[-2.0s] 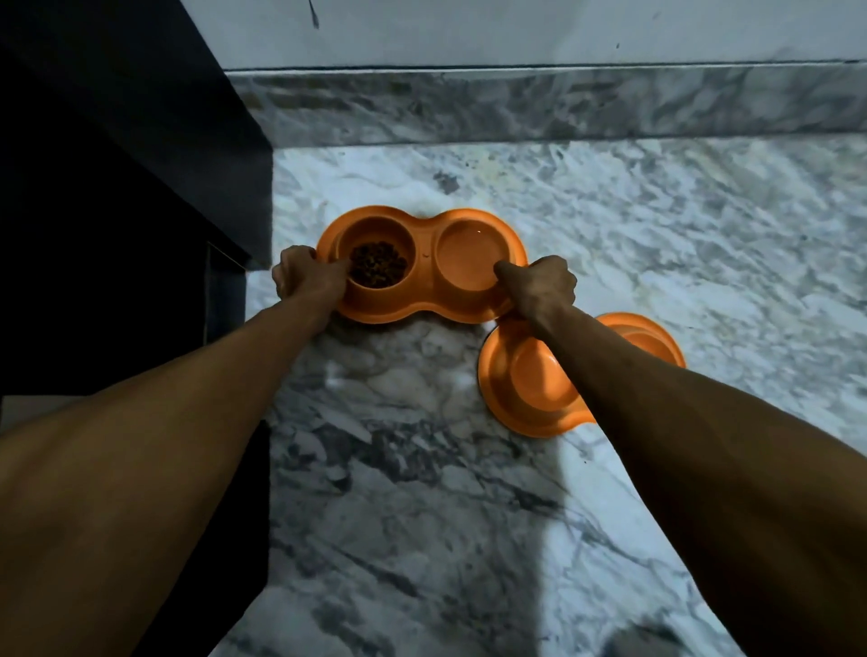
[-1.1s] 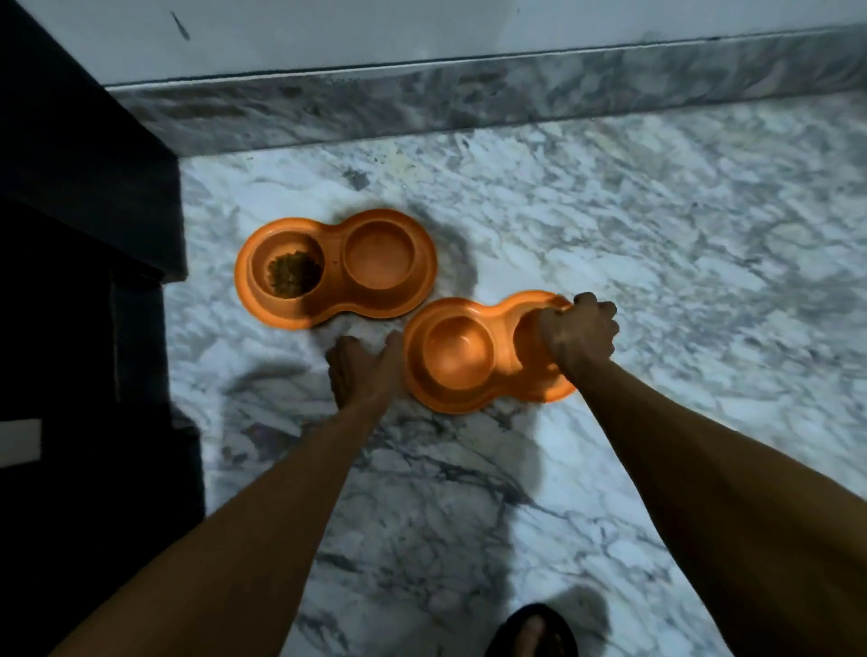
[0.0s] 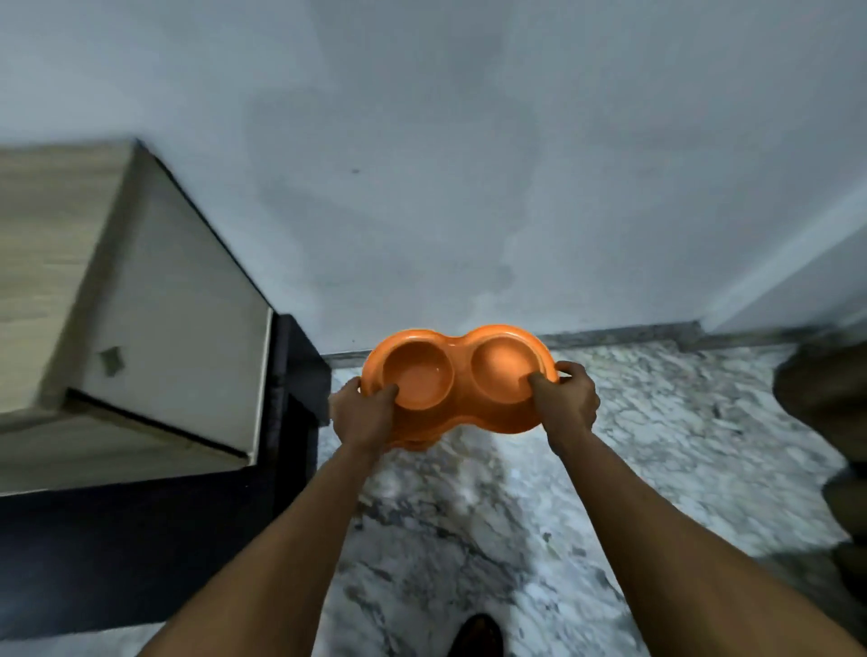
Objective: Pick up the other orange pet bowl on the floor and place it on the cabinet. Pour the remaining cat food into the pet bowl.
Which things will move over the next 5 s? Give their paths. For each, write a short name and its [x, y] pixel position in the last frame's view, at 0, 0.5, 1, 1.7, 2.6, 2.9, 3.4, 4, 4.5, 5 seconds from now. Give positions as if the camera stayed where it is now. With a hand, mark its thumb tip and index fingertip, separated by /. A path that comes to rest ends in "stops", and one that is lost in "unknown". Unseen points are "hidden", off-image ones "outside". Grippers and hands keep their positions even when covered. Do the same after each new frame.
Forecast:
orange double pet bowl: [461, 381] [179, 320] outside outside outside outside outside outside stops
left hand: [396, 381]/[385, 390] outside/[11, 314] outside outside outside outside outside outside outside outside
right hand: [533, 374]/[553, 363] [343, 300]/[411, 278] outside outside outside outside outside outside outside outside

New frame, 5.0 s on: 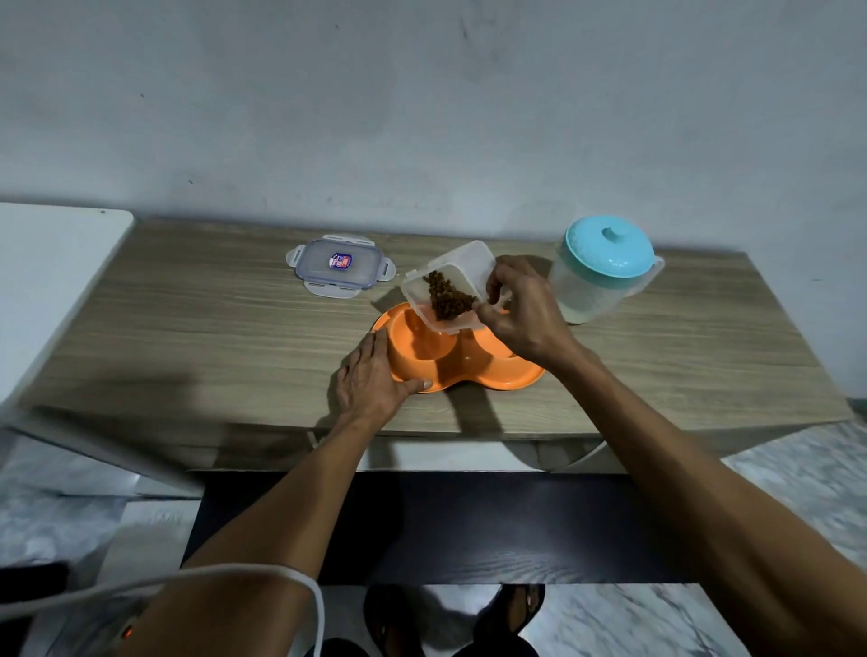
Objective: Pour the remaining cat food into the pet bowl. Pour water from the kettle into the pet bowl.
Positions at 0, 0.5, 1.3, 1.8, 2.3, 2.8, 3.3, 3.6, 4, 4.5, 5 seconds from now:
clear plastic food container: [450, 286] [440, 296] [434, 297] [458, 246] [442, 258] stops
clear pitcher with blue lid: [600, 267] [600, 267] [600, 267] [600, 267] [600, 267] [600, 267] [600, 267] [600, 267] [599, 267] [594, 273] [589, 285]
left hand: [431, 382]/[379, 325] [427, 383]/[381, 327] [427, 383]/[380, 325] [430, 382]/[379, 324] [428, 381]/[377, 324] [431, 382]/[379, 325] [484, 367]/[440, 306] [505, 366]/[468, 313] [501, 366]/[469, 318] [500, 367]/[467, 316] [490, 376]/[467, 318]
right hand: [480, 309]/[495, 302] [465, 333]/[476, 322] [458, 334]/[468, 328] [495, 249]/[507, 253] [477, 255]/[483, 256] [500, 261]/[501, 260] [612, 228]/[597, 235] [671, 229]/[662, 232] [649, 247]/[635, 262] [638, 248]/[645, 262] [626, 239]/[641, 262]

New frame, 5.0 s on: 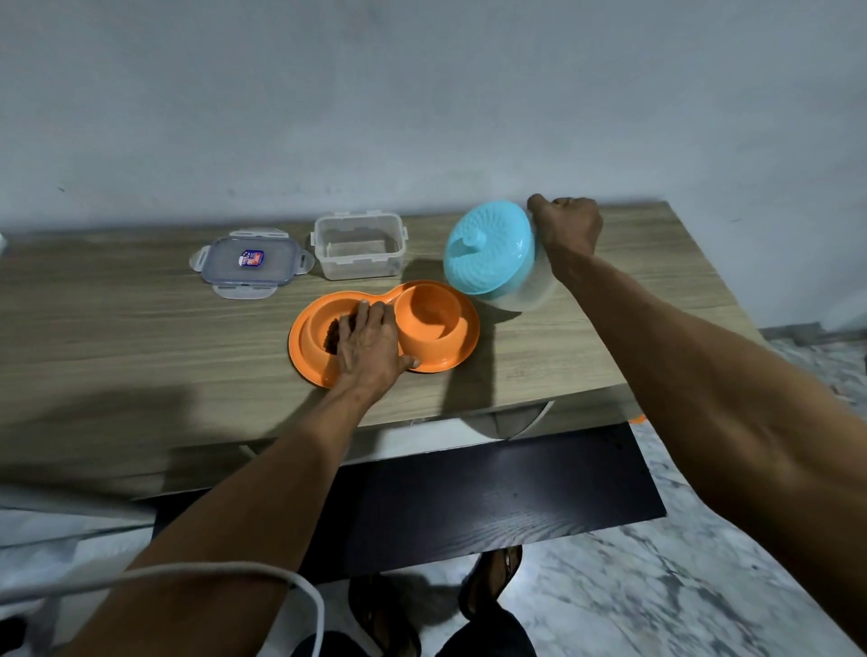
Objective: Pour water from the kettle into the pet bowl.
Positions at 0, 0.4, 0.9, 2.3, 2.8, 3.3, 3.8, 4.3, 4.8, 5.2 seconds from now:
clear pitcher with blue lid: [501, 255] [501, 264] [504, 261] [502, 257] [503, 255] [502, 256] [501, 256] [498, 239] stops
right hand: [533, 202]/[548, 224] [522, 209]/[538, 230] [522, 206]/[542, 226] [518, 201]/[541, 219] [520, 198]/[539, 216] [520, 201]/[540, 217] [528, 205]/[549, 222] [540, 207]/[552, 220] [537, 217]/[538, 226] [560, 212]/[548, 230]

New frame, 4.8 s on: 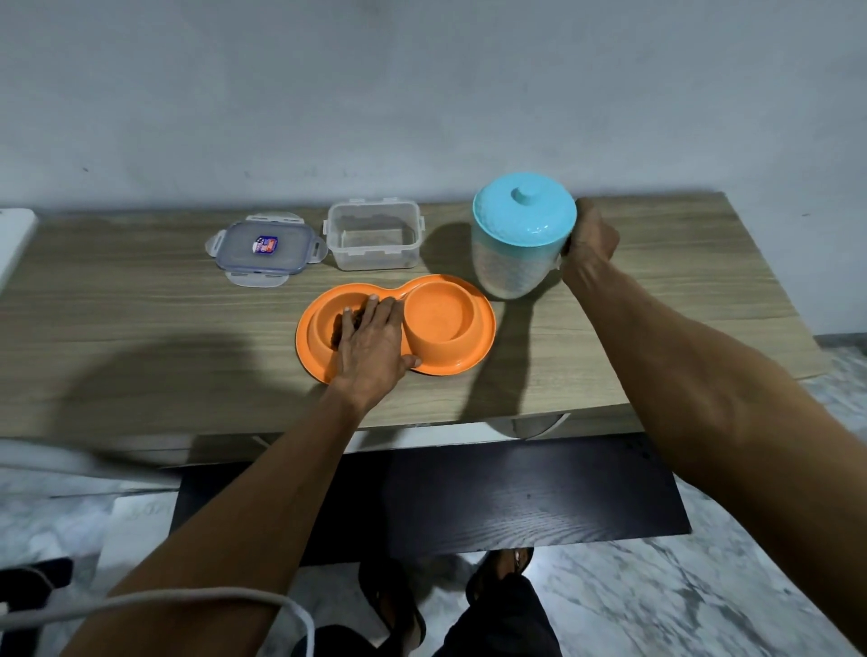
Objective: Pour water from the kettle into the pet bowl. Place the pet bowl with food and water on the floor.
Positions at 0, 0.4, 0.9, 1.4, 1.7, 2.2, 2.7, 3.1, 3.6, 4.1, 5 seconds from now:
orange double pet bowl: [396, 328] [396, 328] [399, 327] [403, 332] [430, 352] [602, 398] outside outside outside outside [702, 410]
left hand: [418, 356]/[398, 294] [419, 356]/[399, 295] [344, 315]/[293, 308] [334, 332]/[317, 350] [363, 356]/[345, 367] [555, 410]/[527, 430] outside/[862, 476] outside outside outside [715, 408]/[711, 415]
right hand: [566, 211]/[566, 221] [593, 207]/[578, 226] [497, 295]/[503, 310] [464, 322]/[488, 335] [499, 348]/[519, 362] [732, 433]/[739, 445] outside outside outside outside [770, 412]/[772, 416]

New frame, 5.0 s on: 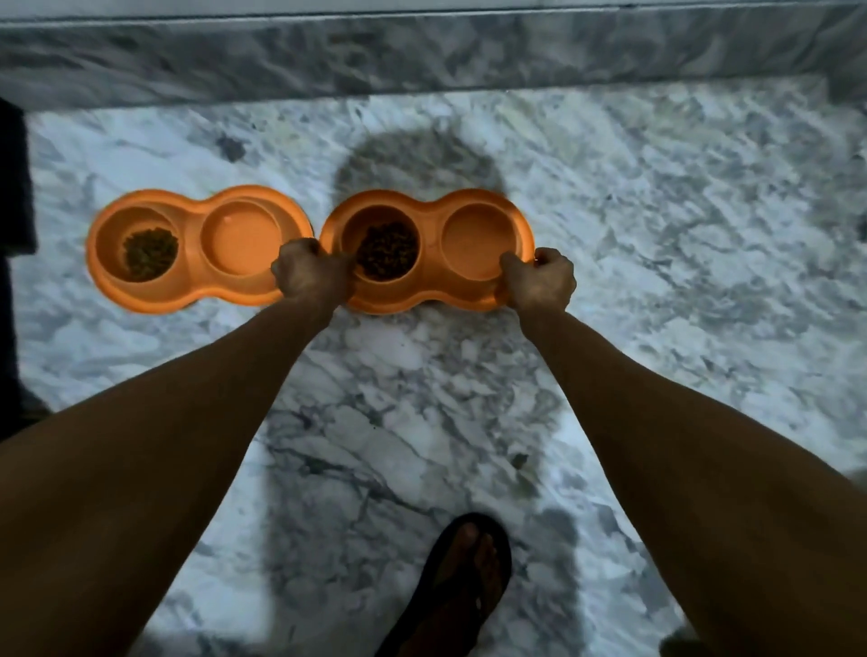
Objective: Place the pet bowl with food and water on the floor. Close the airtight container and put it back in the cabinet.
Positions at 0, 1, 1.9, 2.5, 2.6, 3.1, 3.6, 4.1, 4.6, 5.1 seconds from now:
orange double pet bowl: [428, 251] [420, 267] [420, 267] hidden hidden hidden hidden hidden hidden hidden
left hand: [354, 248]/[334, 270] [277, 172]/[224, 183] unknown
right hand: [502, 252]/[514, 264] [521, 181]/[518, 203] unknown

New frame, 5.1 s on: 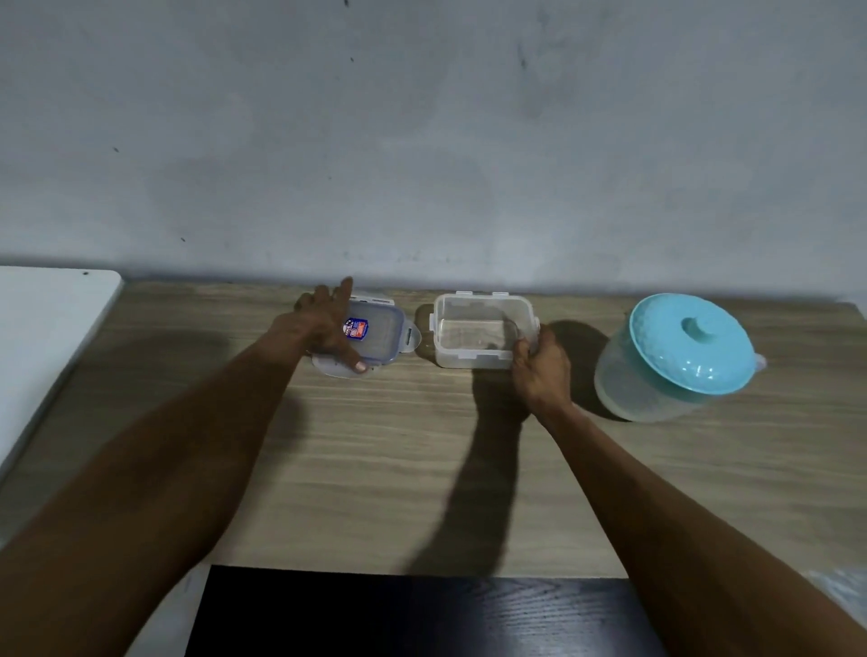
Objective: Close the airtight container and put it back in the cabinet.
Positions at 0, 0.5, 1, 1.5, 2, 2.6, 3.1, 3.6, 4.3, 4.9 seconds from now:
clear plastic food container: [484, 329] [483, 329] [483, 339] [489, 338] [481, 339] [471, 342] [471, 341] [474, 339] [481, 334] [484, 365]
clip-on container lid with label: [358, 331] [349, 323] [454, 289] [490, 315] [482, 315] [475, 319] [475, 318] [479, 318] [482, 317] [486, 344]
left hand: [365, 372]/[345, 276] [312, 295]/[314, 292] [412, 261]/[418, 260] [456, 284]/[454, 285] [463, 306]/[414, 282] [457, 324]/[433, 309] [454, 325]/[430, 307] [457, 323]/[435, 307] [451, 324]/[431, 311] [448, 349]/[447, 344]
right hand: [518, 339]/[529, 333] [517, 339]/[528, 334] [554, 325]/[541, 325] [545, 329]/[541, 326] [518, 329]/[561, 296] [479, 372]/[476, 278] [482, 369]/[476, 282] [460, 341]/[502, 275] [513, 318]/[524, 318] [526, 354]/[527, 356]

